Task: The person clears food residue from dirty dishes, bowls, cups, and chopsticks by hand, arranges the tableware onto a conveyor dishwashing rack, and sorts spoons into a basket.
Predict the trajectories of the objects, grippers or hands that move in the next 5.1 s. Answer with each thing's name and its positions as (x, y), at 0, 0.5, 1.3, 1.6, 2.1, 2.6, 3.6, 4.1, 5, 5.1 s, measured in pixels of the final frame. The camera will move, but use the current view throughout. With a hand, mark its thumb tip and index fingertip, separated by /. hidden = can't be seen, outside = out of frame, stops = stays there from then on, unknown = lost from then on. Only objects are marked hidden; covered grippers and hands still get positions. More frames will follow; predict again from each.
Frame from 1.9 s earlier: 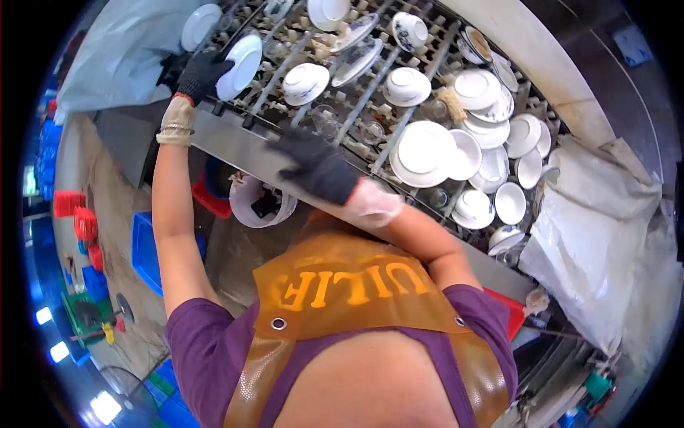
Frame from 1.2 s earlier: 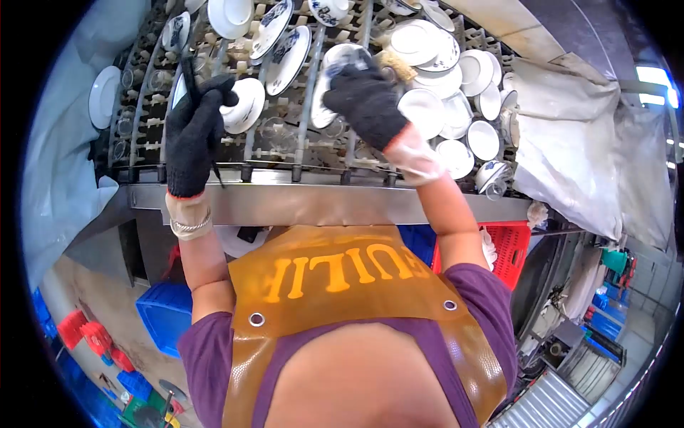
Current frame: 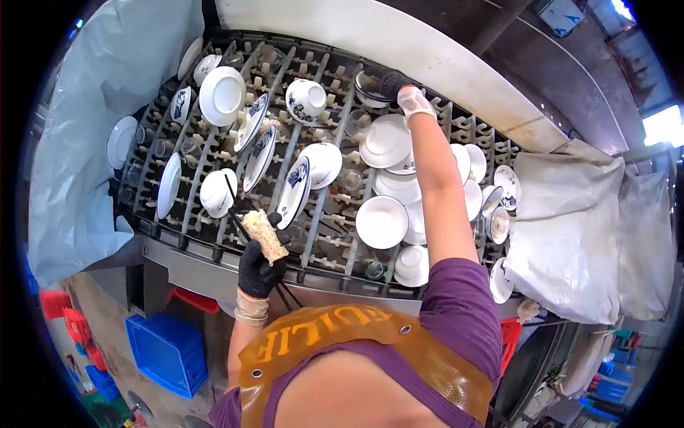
black chopsticks: (262, 251) (304, 235) (373, 251) (418, 284) (291, 328) (224, 333) (274, 295) (287, 299) (332, 227) (343, 193)
pale yellow food scrap: (264, 235) (313, 219) (363, 217) (422, 241) (246, 296) (227, 311) hidden hidden hidden hidden
crumpled stained napkin: (373, 83) (388, 96) (393, 223) (441, 251) (264, 296) (233, 315) hidden hidden hidden hidden
blue-patterned bowl: (382, 221) (382, 221) (382, 221) (382, 221) (382, 221) (376, 212) (349, 207) stops
small floral bowl: (372, 88) (372, 88) (372, 88) (372, 88) (372, 88) (372, 88) (372, 88) (366, 66) (346, 77) (346, 77)
small floral bowl: hidden hidden hidden hidden hidden hidden hidden (381, 97) (362, 113) (364, 103)
left hand: (256, 239)/(275, 217) (299, 223)/(320, 210) (376, 229)/(386, 229) (429, 254)/(440, 261) (256, 310)/(272, 302) (218, 317)/(217, 313) (268, 289)/(256, 279) (280, 292)/(268, 283) (342, 234)/(340, 227) (354, 208)/(352, 199)
right hand: (369, 88)/(368, 68) (388, 89)/(393, 81) (417, 262)/(421, 243) (463, 298)/(469, 286) (504, 328)/(515, 323) (381, 237)/(380, 222) (340, 103)/(342, 96) (381, 51)/(386, 45) (358, 103)/(354, 99) (369, 91)/(374, 85)

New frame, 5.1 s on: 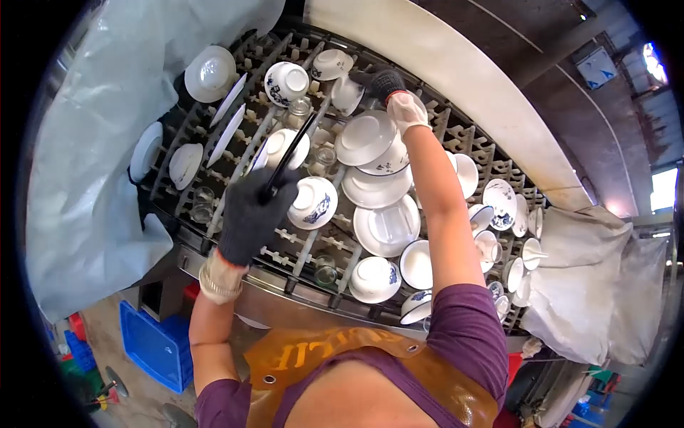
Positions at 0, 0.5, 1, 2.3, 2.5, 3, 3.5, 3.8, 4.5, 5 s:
black chopsticks: (280, 171) (313, 72) (314, 51) (374, 62) (388, 66) (287, 341) (302, 324) (310, 315) (327, 296) (341, 245)
small floral bowl: (331, 64) (347, 58) (348, 52) (328, 53) hidden hidden hidden hidden hidden hidden
small floral bowl: (346, 93) (362, 99) (362, 99) (362, 99) (362, 99) (362, 99) (362, 99) (362, 99) hidden hidden
white ceramic spoon: hidden (426, 109) (430, 111) (478, 141) (485, 167) (429, 323) (525, 350) hidden hidden hidden
small bowl with brown residue: (410, 108) (410, 108) (410, 108) (410, 108) (410, 108) (410, 108) (410, 108) (410, 108) (415, 128) (419, 146)
small white plate: (364, 138) (364, 138) (364, 138) (364, 138) (364, 138) (364, 138) (364, 138) (364, 138) (346, 121) (341, 123)
blue-rimmed floral plate: (386, 157) (386, 157) (386, 157) (386, 157) (386, 157) (386, 157) (386, 157) (386, 157) (386, 157) (368, 147)
left hand: (290, 190)/(290, 180) (337, 69)/(339, 41) (340, 61)/(346, 57) (311, 62)/(301, 50) (404, 91)/(394, 86) (315, 346)/(313, 337) (377, 290)/(361, 273) (409, 216)/(384, 176) (371, 251)/(343, 220) (353, 204)/(338, 201)
right hand: (351, 79)/(359, 75) (414, 125)/(418, 121) (439, 129)/(442, 126) (480, 142)/(482, 138) (480, 174)/(471, 160) (426, 323)/(408, 309) (526, 349)/(529, 340) (524, 317)/(528, 304) (364, 120)/(345, 102) (385, 131)/(386, 113)

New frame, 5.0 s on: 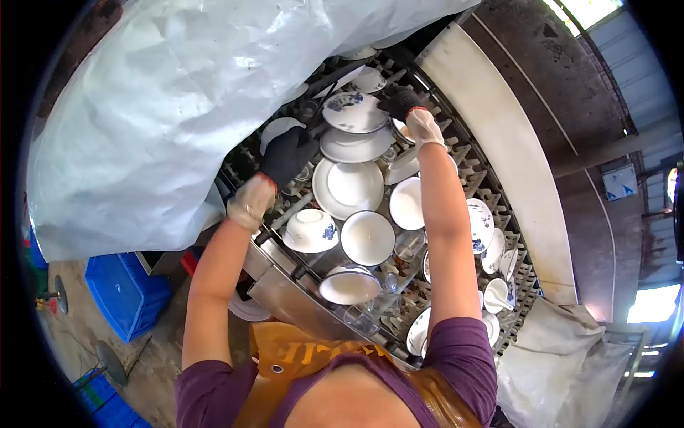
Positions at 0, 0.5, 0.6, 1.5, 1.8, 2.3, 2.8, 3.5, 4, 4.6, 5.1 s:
black chopsticks: (295, 189) (324, 167) (330, 162) (367, 144) (384, 137) (376, 145) (369, 153) (360, 289) (361, 301) (363, 316) (406, 320)
small bowl with brown residue: (403, 128) (415, 121) (419, 118) (419, 118) (419, 118) hidden hidden hidden hidden hidden hidden
blue-rimmed floral plate: (355, 112) (350, 98) (350, 95) hidden hidden hidden hidden hidden hidden hidden hidden
white deep plate: (356, 143) (366, 126) (362, 122) (379, 142) (388, 138) (384, 150) hidden hidden hidden hidden hidden
large white plate: (348, 186) (348, 186) (348, 186) (348, 186) (348, 186) (364, 190) (367, 148) (356, 182) (356, 182) (356, 182) hidden
white shallow dish: (403, 166) (403, 166) (403, 166) (409, 166) (405, 158) (413, 123) (408, 128) stops
blue-rimmed bowl: (408, 203) (408, 203) (408, 203) (408, 203) (408, 203) (408, 203) (397, 208) (385, 198) stops
blue-rimmed bowl: (368, 238) (368, 238) (368, 238) (368, 238) (368, 238) (368, 238) (368, 238) (372, 251) (365, 249) (357, 246) (357, 246)
blue-patterned bowl: (349, 286) (349, 286) (349, 286) (349, 286) (349, 286) (349, 286) (349, 286) (349, 286) (354, 295) (361, 307) (432, 285)
left hand: (318, 146)/(308, 142) (341, 121)/(331, 113) (345, 122)/(342, 123) (359, 145)/(382, 116) (390, 148)/(397, 110) (376, 194)/(365, 148) (368, 171)/(362, 152) (385, 280)/(384, 273) (440, 344)/(449, 331) (366, 331)/(360, 321) (423, 294)/(420, 299)
right hand: (376, 106)/(384, 95) (372, 91)/(377, 74) (382, 106)/(392, 85) (425, 155)/(432, 148) (413, 139)/(424, 124) (425, 148)/(431, 126) (401, 202)/(403, 185) (470, 273)/(475, 271) (406, 248)/(412, 216) (389, 320)/(392, 296) (457, 214)/(456, 202)

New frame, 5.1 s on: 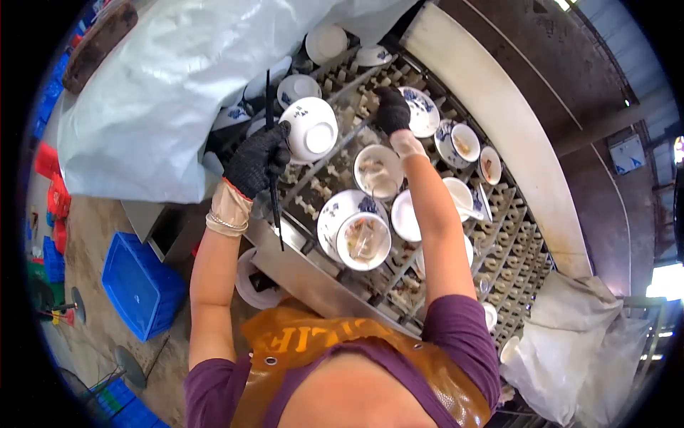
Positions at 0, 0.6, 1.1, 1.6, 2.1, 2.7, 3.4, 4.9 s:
black chopsticks: (271, 160) (328, 112) (323, 133) (317, 155) (312, 178) (352, 259) (384, 177) hidden
blue-patterned bowl: (309, 129) (336, 160) (336, 160) (336, 160) (336, 160) (336, 160) (336, 160) hidden
blue floral plate: (418, 111) (394, 82) hidden hidden hidden hidden hidden hidden
white bowl with scraps: (378, 171) (378, 171) (444, 224) (443, 234) (440, 248) hidden hidden hidden
small bowl with leftovers: (363, 241) (363, 241) (363, 241) (363, 241) (363, 241) (380, 244) (352, 208) (352, 208)
white ceramic spoon: (464, 206) (464, 206) (464, 206) (464, 206) (464, 206) (464, 206) (464, 206) (476, 263)
white oval plate: (447, 257) (447, 257) (447, 257) (447, 257) (447, 257) (447, 257) (447, 257) (454, 274)
left hand: (284, 124)/(285, 134) (320, 130)/(314, 118) (291, 210)/(270, 181) (311, 217)/(286, 191) (321, 193)/(295, 161) (360, 264)/(371, 252) (382, 193)/(388, 165) (419, 210)/(407, 186)
right hand: (379, 102)/(375, 89) (408, 93)/(404, 88) (441, 206)/(431, 200) (375, 198)/(368, 183) (376, 220)/(364, 201) (401, 247)/(410, 222) (489, 266)/(488, 254) (474, 279)/(476, 256)

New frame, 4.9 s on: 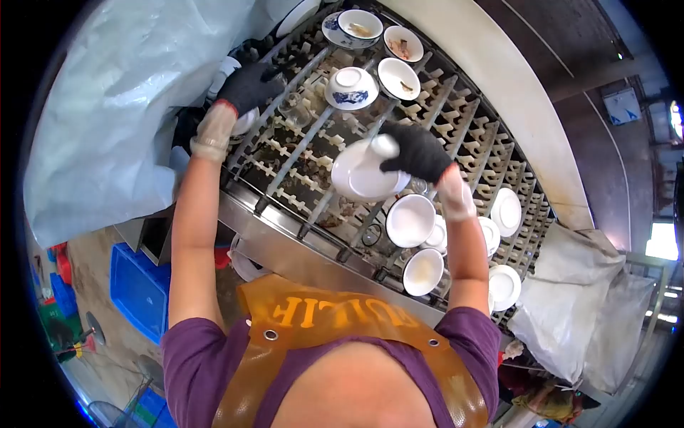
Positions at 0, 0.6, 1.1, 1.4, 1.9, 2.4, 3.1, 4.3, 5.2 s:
black chopsticks: hidden (304, 91) (358, 32) (363, 44) (374, 71) hidden hidden (372, 90) (380, 201)
white ceramic spoon: (385, 147) (401, 97) (395, 50) (432, 37) (390, 7) (386, 83) (381, 86) (407, 131) (468, 197)
blue-patterned bowl: (352, 88) (352, 88) (352, 88) (352, 88) (352, 88) (352, 88) (352, 88) (357, 74) (347, 113)
white oval plate: (367, 171) (370, 212) stops
small blue-patterned bowl: (359, 25) (359, 25) (361, 26) (310, 67) (310, 74) (310, 80) (310, 80) hidden hidden
small blue floral plate: (342, 32) (342, 32) (342, 32) (342, 32) (365, 32) (371, 39) (371, 39) hidden hidden
small bowl with red residue: (403, 44) (403, 44) (406, 39) (417, 50) (418, 55) (418, 55) (418, 55) (418, 55) hidden
small floral bowl: (399, 78) (400, 75) (436, 93) stops
white bowl with dark rim: (410, 220) (410, 220) (410, 220) (410, 220) (410, 220) (410, 220) (410, 220) (410, 220) (456, 165)
left hand: (283, 88)/(273, 71) (292, 111)/(294, 103) (354, 36)/(356, 27) (309, 45)/(314, 40) (363, 91)/(355, 80) (291, 134)/(272, 125) (337, 144)/(310, 140) (355, 93)/(355, 63) (374, 218)/(365, 198)
right hand: (385, 168)/(380, 134) (404, 102)/(403, 88) (401, 55)/(403, 43) (425, 40)/(432, 36) (382, 13)/(398, 8) (373, 100)/(369, 91) (368, 98)/(372, 89) (405, 144)/(408, 122) (469, 196)/(475, 185)

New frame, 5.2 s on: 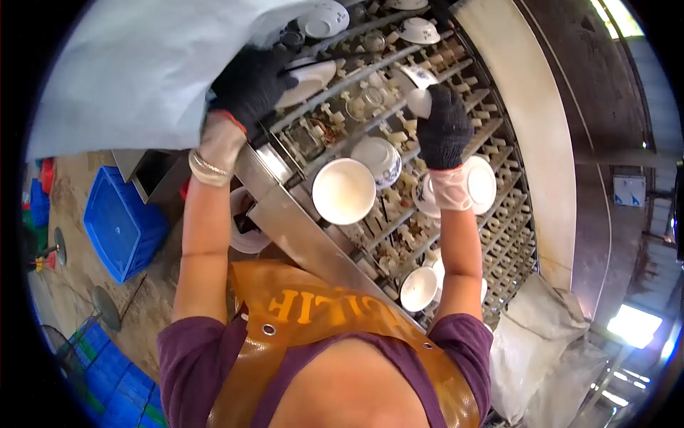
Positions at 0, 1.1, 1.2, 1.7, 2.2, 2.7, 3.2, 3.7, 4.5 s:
black chopsticks: (305, 64) (354, 121) (327, 139) (378, 163) (440, 195) (416, 193) (456, 230) (352, 294) (373, 276)
white ceramic spoon: (419, 102) (490, 215) (500, 201) (496, 163) (478, 183) (441, 205) (462, 250) (441, 191) (425, 226)
white bowl with dark rim: (417, 78) (457, 92) (457, 92) (457, 92) (457, 92) hidden hidden hidden hidden
small white plate: (478, 185) (478, 185) (478, 185) (487, 163) (502, 156) stops
white floral bowl: (430, 194) (430, 194) (430, 194) (430, 194) (446, 193) (461, 166) stops
left hand: (291, 79)/(290, 57) (334, 137)/(321, 123) (320, 154)/(311, 139) (321, 149)/(315, 116) (414, 217)/(420, 198) (410, 191)/(421, 181) (451, 254)/(448, 234) (349, 310)/(342, 304) (365, 289)/(370, 272)
right hand: (423, 107)/(431, 90) (483, 213)/(488, 212) (491, 197)/(497, 198) (506, 167)/(505, 150) (468, 184)/(460, 187) (430, 223)/(436, 202) (455, 264)/(451, 239) (434, 203)/(447, 182) (433, 221)/(433, 212)

